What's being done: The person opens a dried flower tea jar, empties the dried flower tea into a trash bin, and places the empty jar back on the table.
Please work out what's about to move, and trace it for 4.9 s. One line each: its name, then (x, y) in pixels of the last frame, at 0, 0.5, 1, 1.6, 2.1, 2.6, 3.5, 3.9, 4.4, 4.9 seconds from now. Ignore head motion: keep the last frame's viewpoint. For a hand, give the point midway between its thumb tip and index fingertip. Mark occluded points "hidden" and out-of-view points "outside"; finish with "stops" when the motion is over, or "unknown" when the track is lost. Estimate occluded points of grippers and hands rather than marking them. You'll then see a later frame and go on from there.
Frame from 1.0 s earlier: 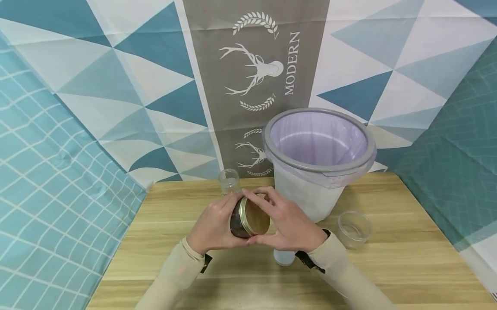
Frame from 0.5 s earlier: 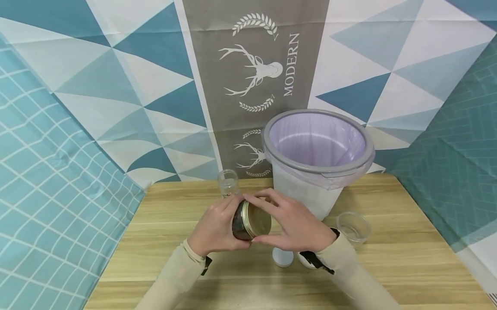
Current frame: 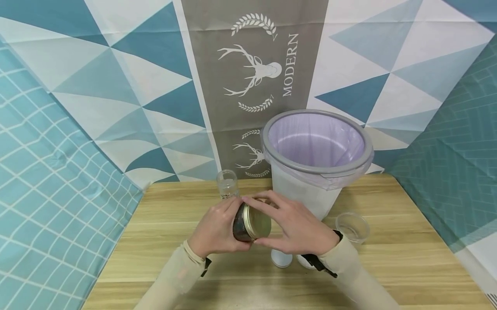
clear plastic tea jar: (243, 223) (246, 225) (246, 225) (246, 226) (247, 226) (247, 226) (247, 224) (246, 218) (244, 214) (244, 213)
gold metal jar lid: (258, 220) (262, 222) (262, 222) (261, 222) (262, 223) (263, 221) (269, 219) (275, 215) (282, 209) (280, 211)
left hand: (246, 225) (249, 227) (250, 227) (249, 227) (250, 228) (250, 227) (247, 226) (243, 222) (241, 217) (241, 215)
right hand: (245, 222) (246, 222) (246, 224) (246, 224) (248, 229) (252, 232) (259, 227) (264, 218) (276, 209) (272, 214)

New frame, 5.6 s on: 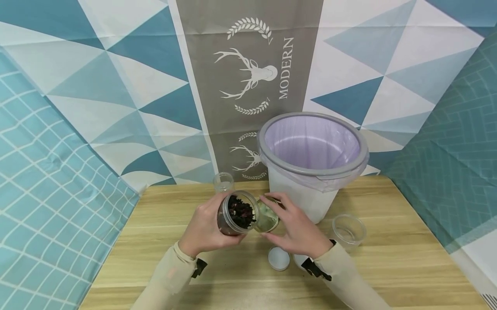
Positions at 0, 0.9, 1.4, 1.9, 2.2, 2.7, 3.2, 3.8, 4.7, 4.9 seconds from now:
clear plastic tea jar: (237, 214) (237, 213) (236, 213) (236, 213) (236, 213) (237, 215) (238, 215) (235, 205) (244, 163) (248, 153)
gold metal jar lid: (267, 215) (260, 218) (258, 221) (260, 234) stops
left hand: (236, 216) (236, 214) (235, 214) (235, 214) (235, 215) (236, 216) (237, 216) (234, 207) (242, 163) (248, 153)
right hand: (257, 217) (249, 221) (249, 224) (252, 233) (251, 235) (250, 235) (251, 234) (251, 226) (310, 169) (309, 171)

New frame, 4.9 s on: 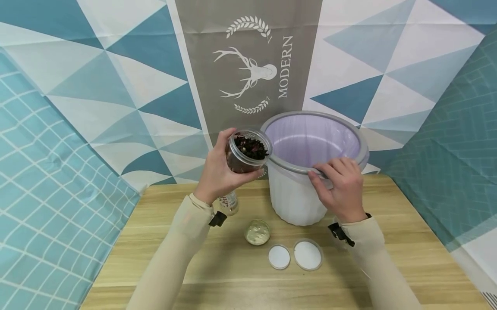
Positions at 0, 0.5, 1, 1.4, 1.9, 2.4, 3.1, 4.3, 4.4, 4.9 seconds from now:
clear plastic tea jar: (248, 152) (264, 127) (274, 108) (286, 106) (290, 102) (291, 101) (294, 103) stops
left hand: (247, 152) (264, 128) (276, 105) (285, 104) (288, 100) stops

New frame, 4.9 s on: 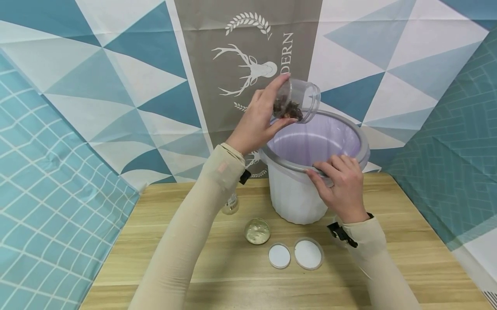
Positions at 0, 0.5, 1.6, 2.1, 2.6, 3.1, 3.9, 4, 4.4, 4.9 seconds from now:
clear plastic tea jar: (297, 101) (299, 104) (303, 108) (298, 112) (294, 134) (299, 159) (240, 189) (235, 192) (229, 212) (223, 220)
left hand: (289, 96) (292, 99) (303, 106) (299, 112) (287, 136) (296, 165) (233, 189) (227, 194) (224, 215) (218, 224)
right hand: (308, 170) (307, 171) (307, 170) (308, 170) (317, 156) (309, 156) (233, 192) (226, 197) (219, 214) (213, 220)

